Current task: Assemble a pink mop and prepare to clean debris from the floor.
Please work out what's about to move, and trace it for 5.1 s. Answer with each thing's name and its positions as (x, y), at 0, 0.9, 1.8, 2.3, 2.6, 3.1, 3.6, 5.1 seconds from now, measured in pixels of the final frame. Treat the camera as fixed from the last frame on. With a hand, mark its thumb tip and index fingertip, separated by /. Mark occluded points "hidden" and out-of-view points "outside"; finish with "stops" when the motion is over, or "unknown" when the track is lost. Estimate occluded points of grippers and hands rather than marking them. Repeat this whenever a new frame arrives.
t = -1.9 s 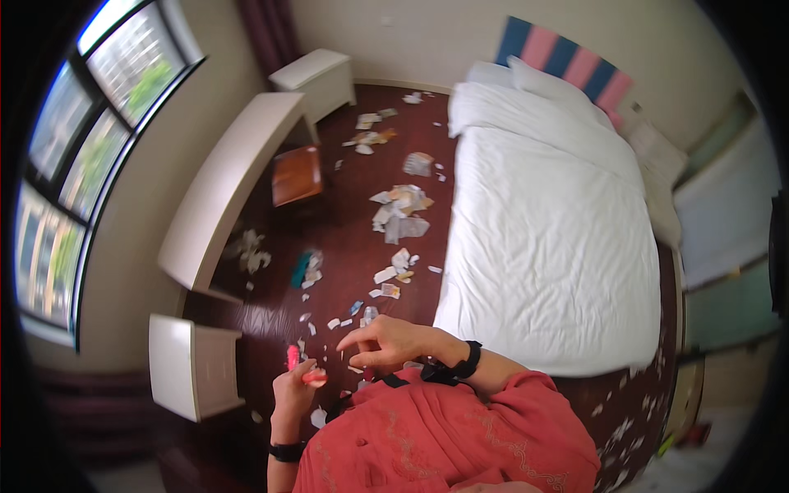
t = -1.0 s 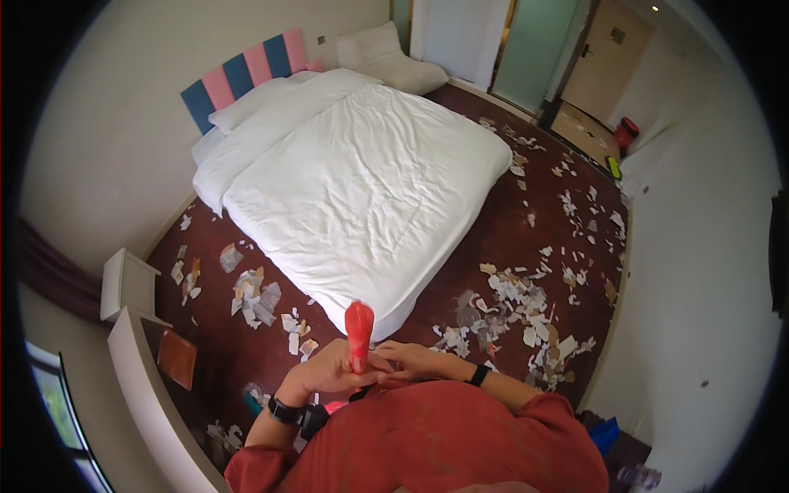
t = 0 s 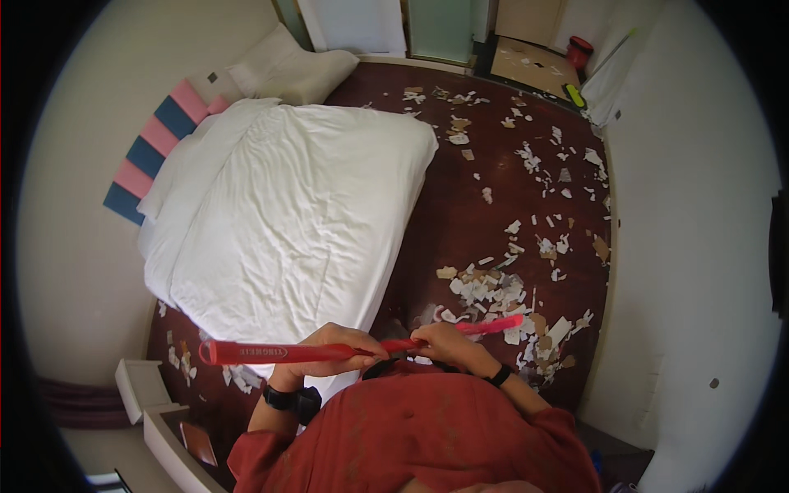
pink broom with red handle: (392, 346) (467, 160) (450, 58) (484, 48) (511, 48) (528, 31) (521, 20) (531, 18)
left hand: (373, 359)/(381, 353) (449, 136)/(458, 135) (462, 60)/(462, 63) (493, 50)/(490, 52) (513, 49)/(513, 49) (527, 48)/(529, 48) (521, 35)/(521, 35) (531, 32)/(531, 32)
right hand: (412, 351)/(416, 342) (478, 189)/(487, 188) (539, 103)/(540, 104) (554, 73)/(553, 73) (562, 42)/(560, 42) (534, 19)/(533, 15) (527, 8)/(526, 7) (535, 5)/(535, 5)

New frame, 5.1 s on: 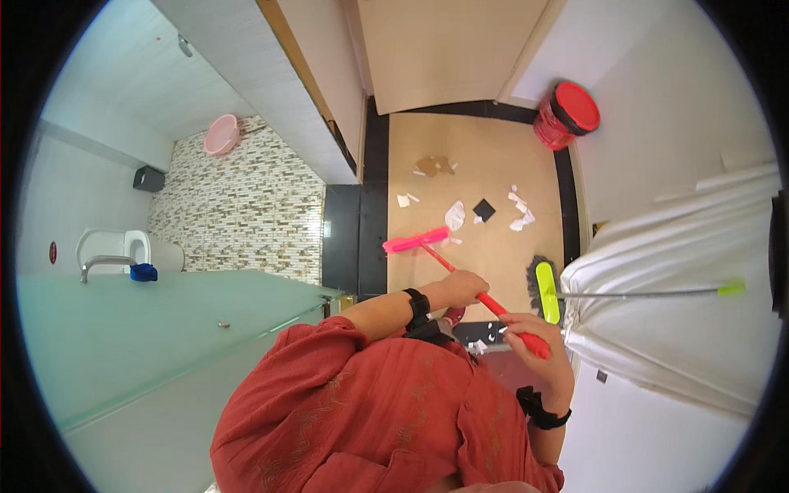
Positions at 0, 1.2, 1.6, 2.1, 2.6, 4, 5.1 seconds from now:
pink broom with red handle: (483, 298) (507, 112) (488, 77) (501, 93) (494, 97) (515, 211) (580, 283)
bunch of paper and cardboard scraps: (455, 214) (455, 214) (455, 214) (455, 214) (455, 214) (453, 222) (480, 261)
left hand: (476, 303)/(476, 295) outside outside outside (479, 147)/(491, 120) (507, 234)/(505, 227) (556, 292)/(557, 291)
right hand: (508, 338)/(509, 331) (564, 143)/(555, 136) (549, 102)/(541, 96) (548, 113)/(543, 110) (511, 121)/(505, 114) (548, 224)/(544, 215) (606, 306)/(609, 299)

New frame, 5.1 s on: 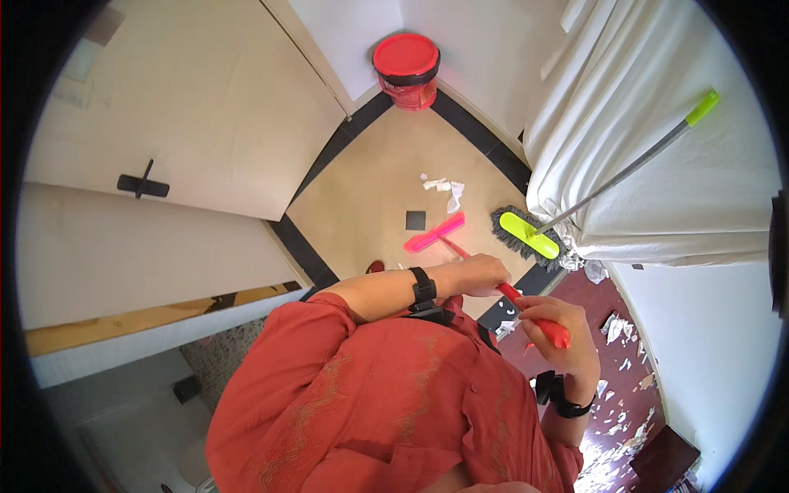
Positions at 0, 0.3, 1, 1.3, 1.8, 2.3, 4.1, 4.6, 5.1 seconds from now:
pink broom with red handle: (503, 287) (462, 211) (451, 224) (444, 240) (402, 268) (448, 348) (417, 242) (527, 339) (557, 327)
bunch of paper and cardboard scraps: (447, 268) (461, 268) (461, 268) (462, 235) (456, 272) (509, 354) (415, 307) (500, 348) (580, 366)
left hand: (498, 294)/(500, 289) (458, 220)/(457, 217) (451, 247)/(452, 240) (441, 259)/(446, 254) (396, 267)/(402, 263) (450, 344)/(454, 342) (447, 255)/(442, 255) (576, 350)/(569, 349) (599, 347)/(593, 348)
right hand: (524, 326)/(524, 315) (475, 245)/(474, 231) (433, 227)/(441, 216) (412, 258)/(423, 246) (388, 303)/(398, 297) (411, 375)/(423, 374) (408, 235)/(405, 237) (512, 320)/(507, 323) (537, 306)/(532, 309)

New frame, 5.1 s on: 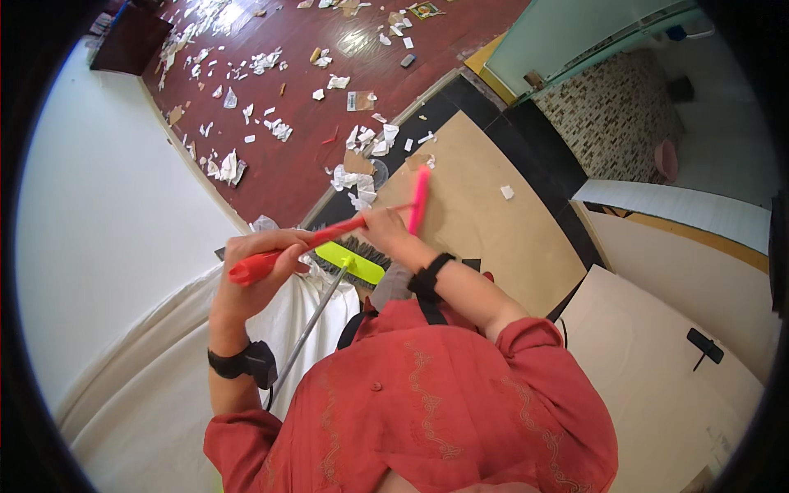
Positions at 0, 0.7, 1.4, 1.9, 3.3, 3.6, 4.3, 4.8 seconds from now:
pink broom with red handle: (344, 227) (414, 227) (382, 160) (329, 125) (332, 99) (290, 61) (283, 55) (331, 104)
bunch of paper and cardboard scraps: (357, 170) (357, 170) (357, 170) (303, 87) (268, 130) stops
left hand: (300, 251)/(307, 245) (367, 260)/(372, 237) (325, 151)/(331, 147) (291, 189)/(300, 145) (266, 99)/(274, 94) (216, 89)/(223, 65) (253, 67)/(240, 53) (330, 80)/(319, 79)
right hand: (359, 227)/(363, 221) (437, 222)/(440, 218) (397, 169)/(396, 167) (322, 149)/(327, 140) (352, 113)/(355, 115) (309, 83)/(315, 77) (303, 70)/(306, 64) (350, 45)/(317, 52)

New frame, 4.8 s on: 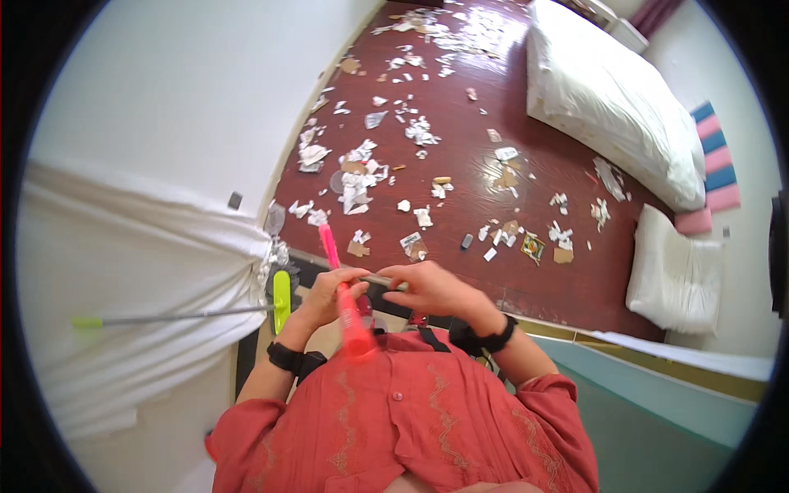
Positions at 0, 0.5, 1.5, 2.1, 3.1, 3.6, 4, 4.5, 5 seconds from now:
pink broom with red handle: (345, 299) (340, 328) (349, 290) (417, 208) (376, 188) (345, 131) (312, 145) (328, 110) (305, 137)
bunch of paper and cardboard scraps: (357, 176) (357, 176) (357, 176) (357, 176) (357, 176) (336, 158) (314, 142) stops
left hand: (365, 287)/(366, 273) (357, 330)/(355, 328) (368, 290)/(367, 285) (437, 208)/(428, 201) (379, 195)/(380, 185) (357, 143)/(362, 135) (320, 158)/(325, 155) (343, 126)/(348, 120) (318, 152)/(321, 149)
right hand: (390, 300)/(379, 270) (340, 328)/(338, 327) (348, 289)/(349, 290) (441, 216)/(433, 208) (394, 171)/(386, 168) (341, 110)/(338, 112) (311, 123)/(313, 127) (323, 85)/(322, 88) (297, 122)/(297, 121)

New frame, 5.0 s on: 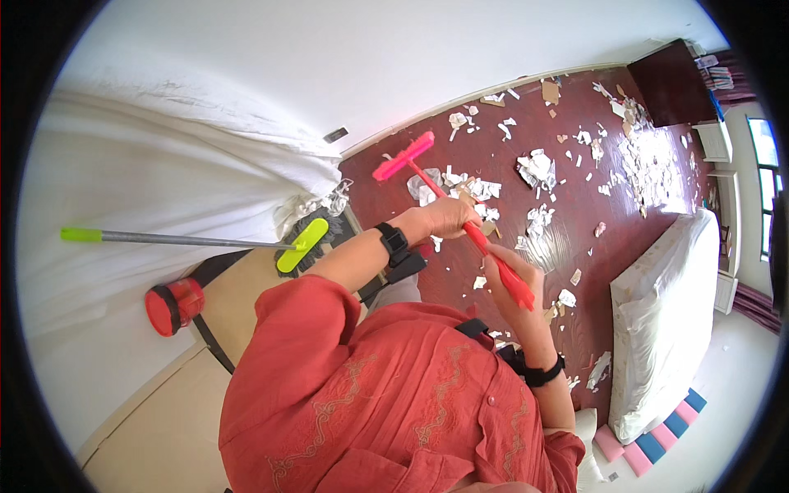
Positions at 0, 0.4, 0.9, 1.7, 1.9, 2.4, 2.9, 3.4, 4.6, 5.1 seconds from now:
pink broom with red handle: (473, 232) (472, 236) (509, 279) (537, 270) (541, 303) (500, 374) (531, 347) (527, 349) (546, 375) (574, 397)
bunch of paper and cardboard scraps: (466, 192) (466, 192) (481, 207) (490, 219) stops
left hand: (464, 229)/(469, 230) (467, 238)/(469, 235) (501, 275)/(503, 270) (552, 282)/(560, 275) (561, 325)/(566, 324) (530, 397)/(531, 397) (565, 370)/(561, 367) (557, 375)/(558, 376) (581, 389)/(579, 386) (605, 422)/(604, 423)
right hand: (489, 261)/(489, 248) (497, 262)/(493, 253) (538, 320)/(537, 301) (541, 329)/(556, 313) (512, 319)/(547, 304) (474, 359)/(475, 359) (509, 327)/(509, 324) (507, 321)/(507, 323) (520, 360)/(521, 361) (553, 373)/(551, 370)

